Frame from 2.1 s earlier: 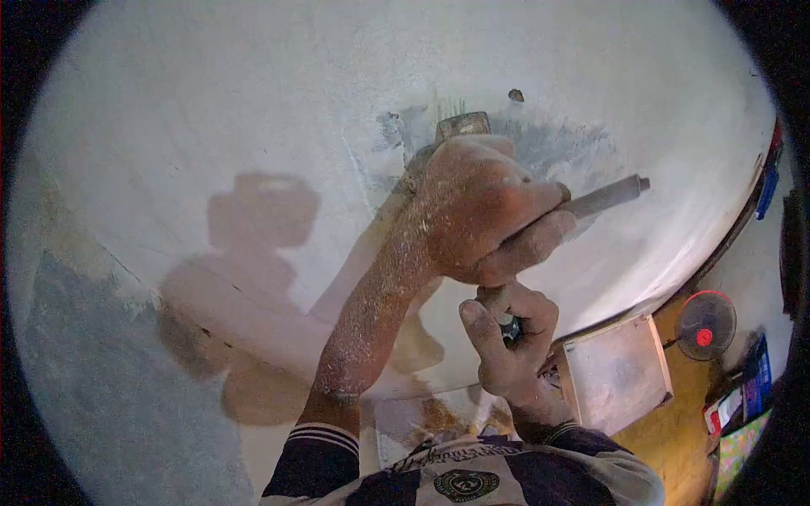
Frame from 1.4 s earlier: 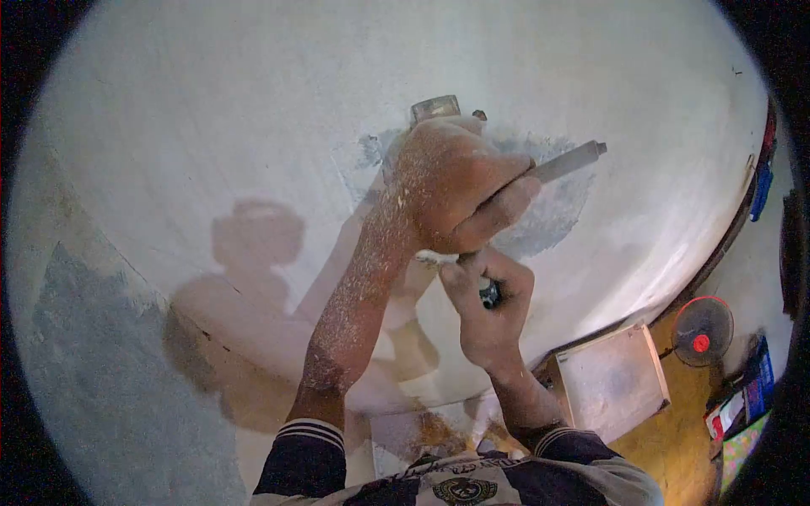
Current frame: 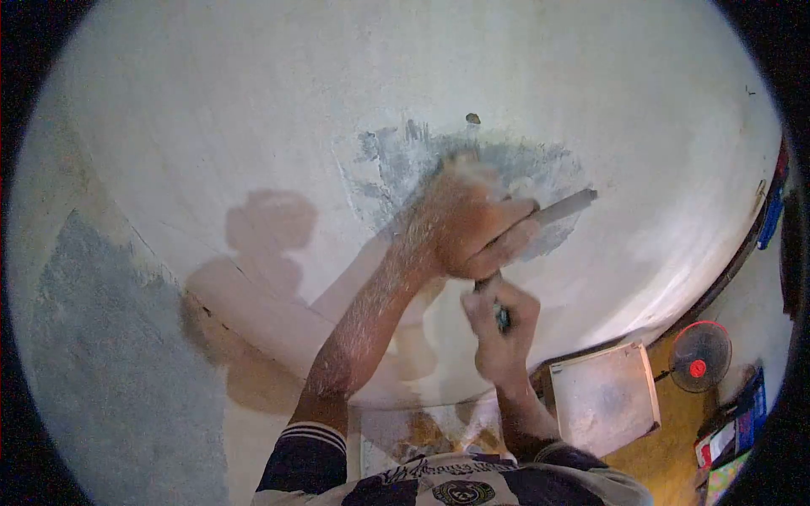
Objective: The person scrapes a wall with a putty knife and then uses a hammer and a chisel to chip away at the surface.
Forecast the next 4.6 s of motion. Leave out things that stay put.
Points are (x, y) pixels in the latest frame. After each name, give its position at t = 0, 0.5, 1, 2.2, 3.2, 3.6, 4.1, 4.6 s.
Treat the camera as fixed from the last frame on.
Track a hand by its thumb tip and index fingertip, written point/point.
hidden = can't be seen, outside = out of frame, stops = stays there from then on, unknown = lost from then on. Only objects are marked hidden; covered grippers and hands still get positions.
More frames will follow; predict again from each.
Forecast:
putty knife with dark green handle: (489, 286) (495, 286) (496, 270) (448, 362) (454, 349) (466, 340) (395, 260) (380, 290)
rolled gray sandpaper: (554, 211) (573, 217) (578, 194) (451, 308) (398, 353) (372, 372) (363, 391) (368, 388)
left hand: (533, 238)/(522, 221) (533, 224)/(521, 209) (540, 214)/(523, 201) (447, 324)/(447, 317) (408, 362)/(412, 359) (390, 374)/(385, 374) (383, 368)/(388, 371) (384, 366)/(378, 334)
right hand: (467, 302)/(476, 321) (466, 278)/(478, 306) (474, 272)/(480, 302) (445, 376)/(450, 362) (477, 341)/(479, 346) (542, 366)/(497, 377) (474, 259)/(467, 281) (418, 300)/(430, 304)

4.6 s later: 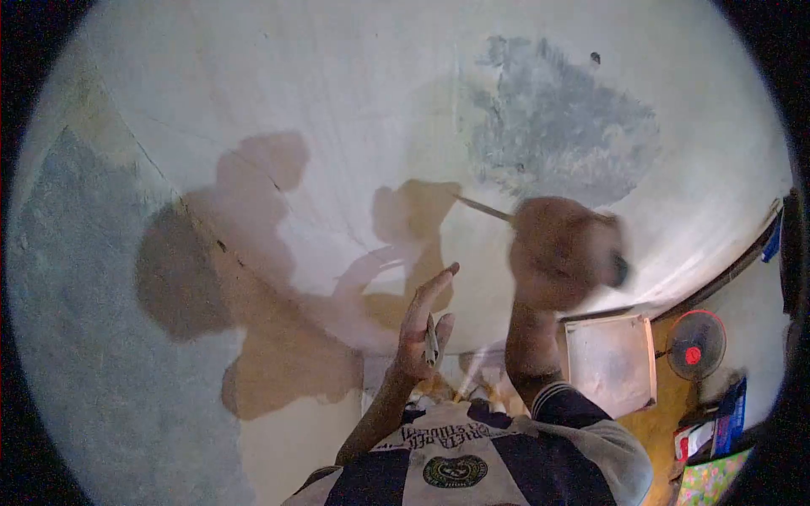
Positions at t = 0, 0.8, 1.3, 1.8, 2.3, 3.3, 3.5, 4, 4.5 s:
putty knife with dark green handle: (509, 218) (508, 189) (603, 223) (531, 197) (556, 188) (572, 209) (561, 189) (561, 190) (590, 202)
rolled gray sandpaper: (432, 342) (435, 314) (440, 320) (453, 324) (445, 319) (451, 321) (447, 318) (454, 317) (474, 309)
left hand: (452, 315)/(446, 277) (450, 296)/(425, 246) (457, 299)/(435, 249) (471, 303)/(450, 253) (462, 302)/(444, 256) (470, 303)/(452, 253) (465, 305)/(449, 258) (475, 301)/(458, 252) (495, 284)/(479, 229)
right hand: (571, 233)/(565, 241) (600, 228)/(579, 245) (665, 241)/(638, 266) (590, 197)/(578, 219) (638, 222)/(618, 247) (643, 232)/(626, 258) (630, 209)/(616, 235) (624, 193)/(606, 226) (645, 212)/(629, 249)

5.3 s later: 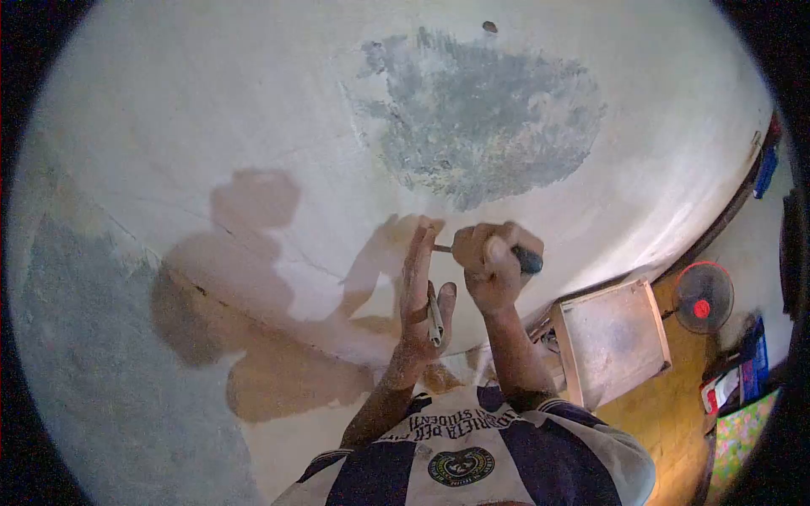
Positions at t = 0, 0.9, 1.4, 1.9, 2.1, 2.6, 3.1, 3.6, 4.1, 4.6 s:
putty knife with dark green handle: (451, 249) (520, 282) (610, 258) (621, 217) (618, 225) (623, 213) (615, 230) (613, 206) (600, 216) (613, 184)
rolled gray sandpaper: (434, 316) (491, 299) (609, 241) (626, 192) (623, 201) (637, 188) (640, 196) (647, 172) (629, 185) (631, 148)
left hand: (448, 280)/(427, 233) (503, 266)/(504, 263) (600, 232)/(606, 220) (609, 196)/(611, 180) (606, 200)/(605, 181) (623, 201)/(604, 177) (626, 199)/(606, 175) (629, 185)/(608, 162) (617, 190)/(598, 165) (616, 166)/(598, 140)
right hand: (487, 240)/(494, 261) (533, 305)/(539, 278) (600, 265)/(606, 244) (624, 221)/(632, 204) (618, 229)/(626, 209) (624, 209)/(624, 187) (623, 211)/(619, 182) (621, 194)/(616, 169) (612, 197)/(613, 174) (605, 176)/(616, 150)

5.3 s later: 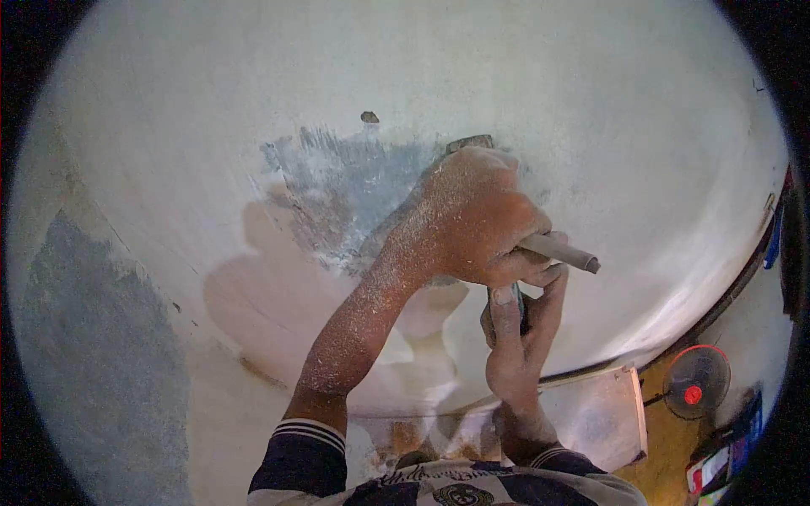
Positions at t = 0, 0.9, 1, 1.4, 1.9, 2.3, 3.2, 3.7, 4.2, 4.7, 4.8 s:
putty knife with dark green handle: (506, 292) (499, 282) (493, 282) (472, 285) (457, 292) (435, 285) (398, 295) (389, 312) (403, 297) stops
rolled gray sandpaper: (557, 250) (543, 236) (538, 231) (523, 239) (504, 250) (489, 243) (444, 255) (442, 278) (460, 257) stops
left hand: (536, 272)/(515, 243) (512, 269)/(500, 237) (508, 257)/(497, 224) (489, 250)/(476, 223) (470, 261)/(460, 231) (445, 257)/(434, 227) (414, 256)/(397, 229) (410, 271)/(394, 244) (419, 262)/(403, 231) stops
right hand: (505, 294)/(528, 260) (484, 283)/(519, 241) (474, 276)/(515, 228) (449, 276)/(480, 248) (435, 277)/(474, 234) (411, 279)/(445, 249) (377, 284)/(411, 254) (374, 286)/(409, 263) (382, 284)/(421, 249) (387, 273)/(415, 255) (382, 276)/(409, 260)

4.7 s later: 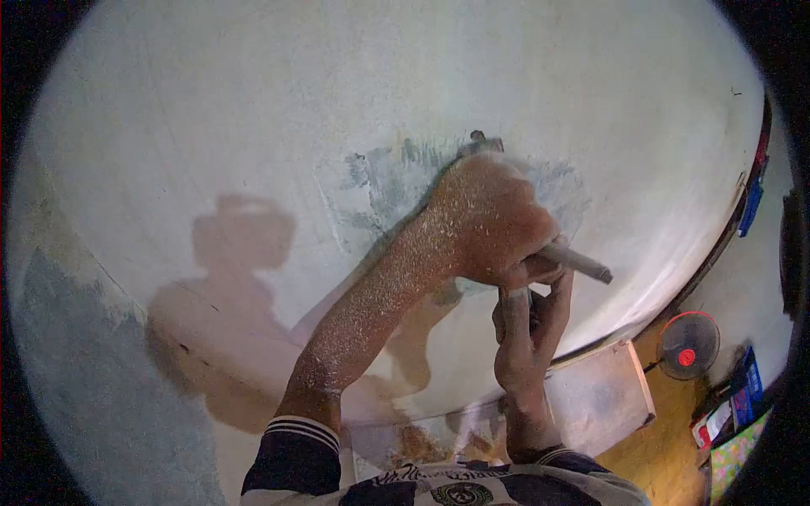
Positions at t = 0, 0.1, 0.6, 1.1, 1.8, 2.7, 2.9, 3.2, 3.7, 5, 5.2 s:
putty knife with dark green handle: (528, 301) (526, 300) (508, 311) (491, 323) (492, 300) (471, 305) (464, 307) (469, 301) (466, 359) (488, 345) (500, 337)
rolled gray sandpaper: (571, 258) (574, 260) (561, 267) (533, 287) (542, 255) (525, 258) (517, 257) (517, 243) (486, 307) (383, 259) (444, 278)
left hand: (526, 262)/(509, 237) (525, 267)/(509, 241) (521, 270)/(493, 246) (506, 281)/(482, 249) (499, 266)/(471, 241) (488, 271)/(460, 242) (484, 269)/(456, 243) (483, 264)/(454, 240) (482, 326)/(451, 296) (386, 220)/(350, 163) (441, 246)/(408, 193)
right hand: (512, 285)/(528, 264) (508, 288)/(524, 269) (488, 301)/(513, 269) (477, 299)/(500, 270) (465, 291)/(485, 261) (445, 297)/(464, 276) (442, 299)/(461, 270) (444, 298)/(459, 275) (440, 356)/(458, 336) (498, 379)/(496, 367) (517, 371)/(508, 361)

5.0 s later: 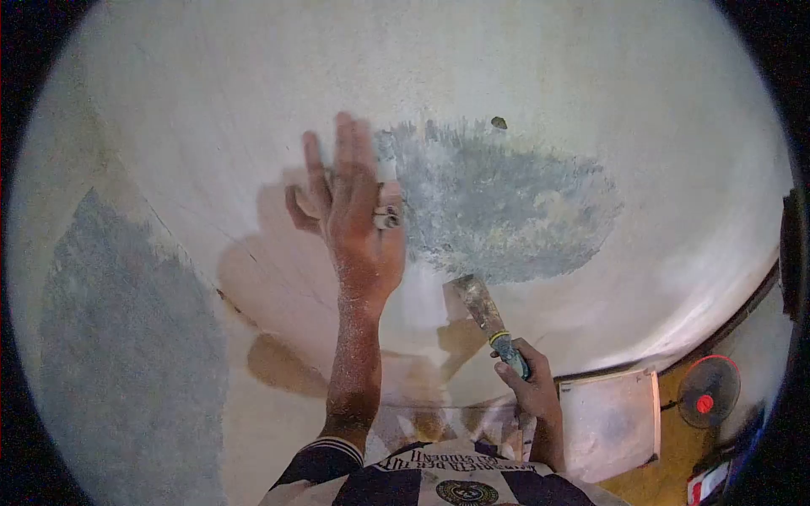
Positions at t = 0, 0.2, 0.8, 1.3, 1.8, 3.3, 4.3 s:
putty knife with dark green handle: (494, 329) (507, 324) (495, 306) (477, 311) (453, 266) (449, 385) (485, 299)
rolled gray sandpaper: (386, 215) (445, 244) (497, 325) (491, 285) (497, 231) (440, 368) (516, 263)
left hand: (395, 182)/(365, 129) (448, 215)/(418, 161) (501, 299)/(518, 266) (469, 281)/(462, 257) (451, 227)/(440, 201) (452, 357)/(444, 357) (476, 262)/(468, 230)
right hand: (495, 365)/(497, 353) (514, 362)/(510, 351) (495, 335)/(499, 295) (465, 309)/(484, 286) (437, 262)/(456, 239) (444, 392)/(457, 383) (461, 283)/(485, 265)

